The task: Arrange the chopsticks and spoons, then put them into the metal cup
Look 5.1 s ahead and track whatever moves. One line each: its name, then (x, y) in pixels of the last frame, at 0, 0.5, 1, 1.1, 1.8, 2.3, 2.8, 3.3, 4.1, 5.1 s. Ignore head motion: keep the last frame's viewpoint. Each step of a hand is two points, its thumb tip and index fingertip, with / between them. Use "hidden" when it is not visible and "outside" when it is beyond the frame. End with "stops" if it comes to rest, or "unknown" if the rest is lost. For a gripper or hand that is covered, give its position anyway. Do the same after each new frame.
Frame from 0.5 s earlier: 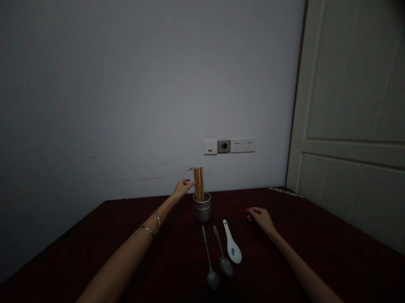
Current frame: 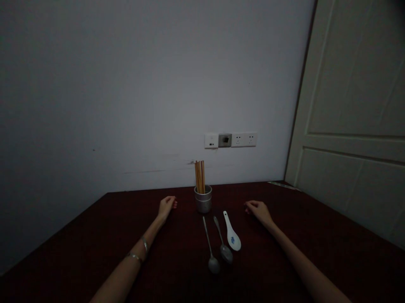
slim metal spoon with small bowl: (209, 245) (209, 245) (209, 245) (209, 245) (209, 245) (211, 241) (209, 193) (205, 194) (210, 204) (212, 190)
left hand: (175, 196)/(176, 199) (179, 200)/(180, 204) (187, 215)/(187, 218) (194, 229)/(197, 228) (208, 246)/(208, 248) (210, 242)/(212, 242) (209, 195)/(211, 196) (207, 191)/(207, 194) (212, 203)/(211, 207) (202, 194)/(203, 195)
right hand: (246, 203)/(245, 207) (246, 203)/(244, 206) (246, 203)/(244, 207) (246, 204)/(244, 207) (246, 204)/(244, 207) (246, 204)/(244, 207) (246, 204)/(244, 209) (246, 204)/(244, 208) (214, 195)/(212, 197) (213, 181)/(213, 183)

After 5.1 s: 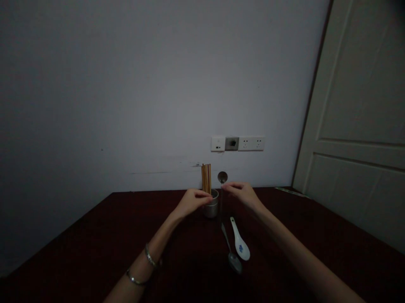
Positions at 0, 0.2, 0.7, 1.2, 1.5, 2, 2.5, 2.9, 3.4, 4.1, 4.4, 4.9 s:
slim metal spoon with small bowl: (222, 195) (220, 172) (210, 182) (207, 189) stops
left hand: (211, 199)/(212, 200) (193, 190)/(193, 196) (180, 200)/(182, 205) (182, 202)/(183, 209) (182, 202)/(183, 209) (182, 203)/(183, 210) (184, 203)/(184, 211) (185, 204)/(184, 212) (183, 203)/(183, 208) (212, 229)/(213, 228) (223, 243)/(231, 241) (227, 248)/(233, 246)
right hand: (223, 186)/(222, 188) (223, 165)/(222, 166) (211, 172)/(211, 174) (209, 185)/(209, 187) (209, 187)/(209, 188) (209, 188)/(209, 189) (215, 185)/(216, 186) (243, 206)/(241, 202) (248, 215)/(247, 210) stops

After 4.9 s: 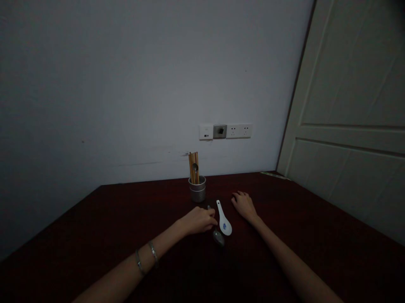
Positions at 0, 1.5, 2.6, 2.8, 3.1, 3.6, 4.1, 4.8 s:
larger metal spoon: (215, 227) (199, 191) (201, 194) (201, 194) (205, 186) (204, 161) (201, 173) (200, 175)
left hand: (211, 227)/(217, 225) (200, 190)/(199, 192) (204, 195)/(202, 197) (204, 197)/(203, 197) (192, 193)/(196, 194) (180, 195)/(183, 198) (180, 198)/(183, 201) (180, 199)/(183, 202)
right hand: (233, 198)/(233, 194) (233, 198)/(233, 194) (202, 192)/(202, 193) (201, 192)/(202, 194) (206, 184)/(206, 186) (205, 156)/(206, 158) (201, 171)/(201, 173) (201, 175)/(201, 176)

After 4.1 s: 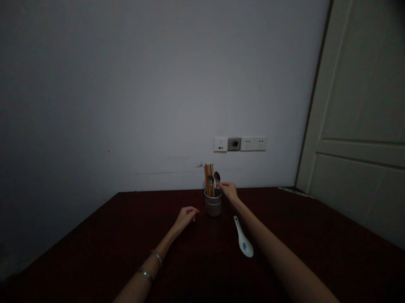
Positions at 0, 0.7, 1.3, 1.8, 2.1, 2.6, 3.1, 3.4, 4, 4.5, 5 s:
left hand: (196, 210)/(199, 213) (196, 211)/(199, 214) (196, 211)/(199, 215) (196, 212)/(199, 215) (196, 213)/(200, 216) (196, 213)/(200, 216) (198, 214)/(201, 216) (199, 213)/(199, 222) (223, 230)/(222, 236) (236, 216)/(234, 214) (237, 217)/(237, 222)
right hand: (217, 183)/(217, 185) (217, 187)/(217, 189) (216, 188)/(216, 190) (217, 190)/(217, 190) (218, 190)/(218, 191) (225, 189)/(225, 190) (248, 207)/(247, 208) (249, 208)/(246, 210) (249, 207)/(247, 213) stops

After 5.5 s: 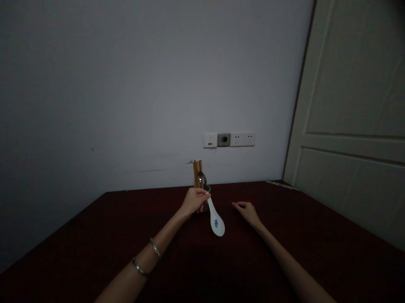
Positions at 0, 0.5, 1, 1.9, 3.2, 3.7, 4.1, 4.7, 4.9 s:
white ceramic soup spoon: (215, 218) (199, 212) (205, 199) (206, 185) (197, 189) stops
left hand: (210, 195)/(210, 198) (193, 190)/(194, 192) (191, 187)/(191, 190) (210, 216)/(210, 214) (205, 223)/(207, 226) stops
right hand: (234, 203)/(232, 206) (211, 218)/(211, 223) (211, 204)/(213, 210) (205, 172)/(206, 173) (195, 187)/(198, 184) (196, 188)/(197, 185) (202, 174)/(203, 176) (201, 179)/(206, 174) (201, 180)/(205, 175)

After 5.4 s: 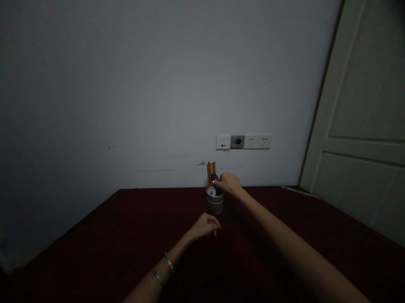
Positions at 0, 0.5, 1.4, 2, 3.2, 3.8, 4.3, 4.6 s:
left hand: (219, 227)/(221, 230) (218, 227)/(222, 230) (218, 227)/(221, 230) (217, 227)/(221, 230) (216, 227)/(220, 229) (205, 208)/(203, 201) (210, 214)/(208, 203) (210, 216)/(208, 203)
right hand: (214, 181)/(221, 182) (216, 180)/(220, 181) (219, 181)/(222, 182) (223, 181)/(225, 184) (230, 186)/(232, 194) (226, 204)/(222, 194) (225, 203)/(221, 198) (225, 204)/(222, 198)

